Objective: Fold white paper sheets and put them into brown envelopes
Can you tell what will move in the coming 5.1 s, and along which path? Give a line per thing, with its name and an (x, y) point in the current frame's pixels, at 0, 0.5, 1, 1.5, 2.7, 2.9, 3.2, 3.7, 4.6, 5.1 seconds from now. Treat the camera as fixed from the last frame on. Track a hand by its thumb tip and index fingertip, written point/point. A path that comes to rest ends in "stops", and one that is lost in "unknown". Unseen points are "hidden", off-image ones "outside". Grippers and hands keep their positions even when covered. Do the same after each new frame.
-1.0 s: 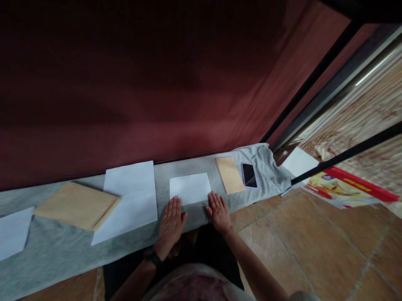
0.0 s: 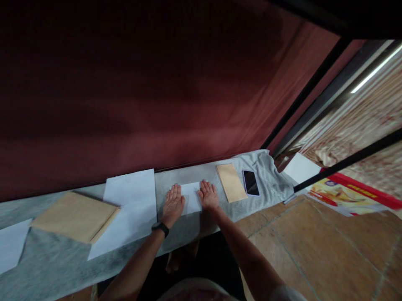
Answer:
folded white paper sheet: (191, 198) (191, 198) (191, 197) (192, 195) (192, 197) (196, 194) (203, 180) (196, 201) stops
left hand: (181, 198)/(179, 187) (182, 200)/(180, 189) (183, 200)/(179, 189) (191, 214)/(192, 201) (182, 208)/(180, 208) (191, 205)/(190, 204) (186, 197)/(181, 192) (183, 211)/(177, 195) (191, 218)/(185, 204) (195, 207)/(198, 195)
right hand: (199, 192)/(200, 183) (199, 195)/(201, 186) (200, 195)/(202, 186) (193, 211)/(194, 199) (204, 214)/(206, 201) (198, 214)/(200, 197) (210, 192)/(202, 186) (219, 205)/(217, 194) (208, 211)/(211, 199) (196, 199)/(194, 191)

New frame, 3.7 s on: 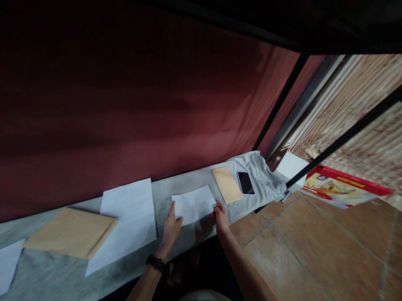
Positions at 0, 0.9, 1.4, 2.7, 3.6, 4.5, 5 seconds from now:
left hand: (181, 217)/(175, 201) (189, 223)/(183, 210) (193, 212)/(195, 200) (194, 205)/(190, 194) (192, 234)/(188, 217) (204, 215)/(201, 203) (206, 203)/(207, 193)
right hand: (216, 207)/(214, 197) (206, 214)/(208, 203) (193, 204)/(191, 196) (207, 217)/(210, 204) (205, 226)/(207, 212) (210, 225)/(211, 211) (209, 225)/(211, 210)

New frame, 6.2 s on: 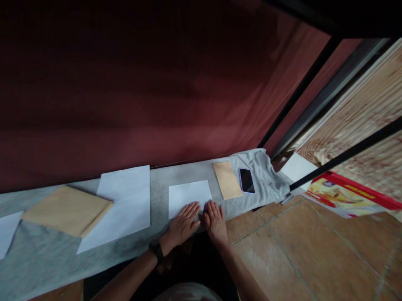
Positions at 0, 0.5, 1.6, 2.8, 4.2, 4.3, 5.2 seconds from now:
folded white paper sheet: (190, 196) (188, 198) (190, 198) (182, 208) (183, 199) stops
left hand: (198, 223)/(201, 208) (182, 201)/(182, 189) (171, 203)/(171, 199) (183, 236)/(184, 223) (170, 202)/(168, 205) (170, 202)/(168, 205) (192, 209)/(190, 197)
right hand: (205, 215)/(206, 203) (192, 198)/(193, 188) (193, 216)/(195, 202) (202, 226)/(189, 217) (198, 198)/(200, 199) (198, 198)/(201, 199) (181, 219)/(182, 204)

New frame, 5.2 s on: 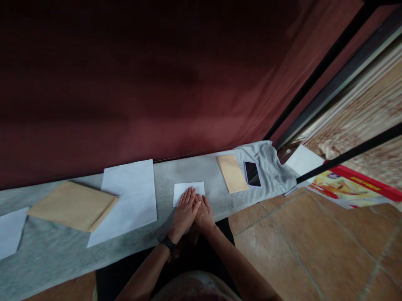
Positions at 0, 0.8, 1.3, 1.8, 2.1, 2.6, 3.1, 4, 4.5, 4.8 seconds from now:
folded white paper sheet: (189, 193) (188, 193) (190, 192) (188, 191) (188, 193) (189, 193) (189, 193) (189, 193) (189, 192) (188, 182)
left hand: (198, 203)/(196, 191) (204, 198)/(205, 188) (193, 195)/(192, 183) (183, 199)/(180, 187) (181, 201)/(177, 188) (202, 201)/(204, 190) (199, 195)/(199, 184) (183, 210)/(180, 197) (185, 206)/(192, 202) (185, 191)/(187, 193)
right hand: (188, 213)/(188, 197) (203, 200)/(203, 189) (202, 201)/(203, 189) (190, 204)/(190, 192) (194, 205)/(197, 193) (200, 205)/(201, 193) (199, 205)/(202, 192) (201, 204)/(203, 192) (212, 203)/(208, 193) (213, 200)/(210, 192)

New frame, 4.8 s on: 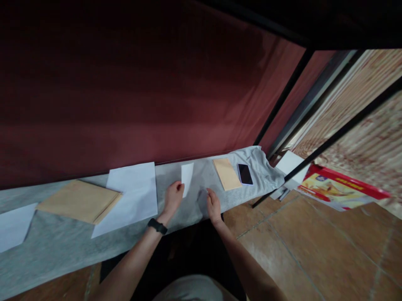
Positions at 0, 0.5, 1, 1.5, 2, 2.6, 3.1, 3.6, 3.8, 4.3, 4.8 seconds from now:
folded white paper sheet: (187, 179) (192, 190) (193, 193) stops
left hand: (184, 186)/(185, 189) (186, 197)/(186, 199) (182, 200)/(180, 192) (181, 202)/(183, 198) (200, 213)/(198, 199) (192, 216)/(187, 200) (199, 204)/(197, 191) (190, 199)/(184, 188) (190, 200)/(186, 189) (191, 201)/(189, 189) (193, 201)/(193, 190)
right hand: (209, 196)/(207, 190) (201, 192)/(198, 196) (207, 195)/(207, 187) (193, 209)/(195, 198) (196, 210)/(196, 197) (194, 201)/(194, 190) (199, 197)/(199, 187) (203, 193)/(205, 184) (200, 193)/(203, 183) (199, 196)/(200, 187) (201, 202)/(202, 191)

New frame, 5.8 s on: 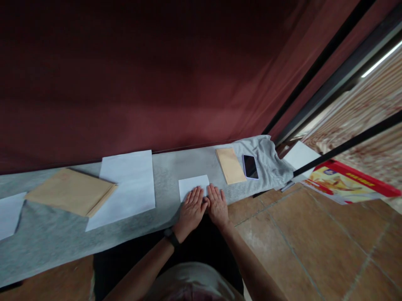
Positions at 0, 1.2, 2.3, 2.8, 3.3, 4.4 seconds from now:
folded white paper sheet: (194, 187) (194, 187) (192, 188) (192, 187) (193, 189) (186, 181)
left hand: (205, 205)/(204, 190) (188, 206)/(184, 191) (186, 192)/(183, 180) (182, 191)/(179, 180) (184, 188)/(184, 188) (176, 185)/(170, 171)
right hand: (206, 199)/(207, 188) (205, 202)/(205, 190) (201, 187)/(203, 176) stops

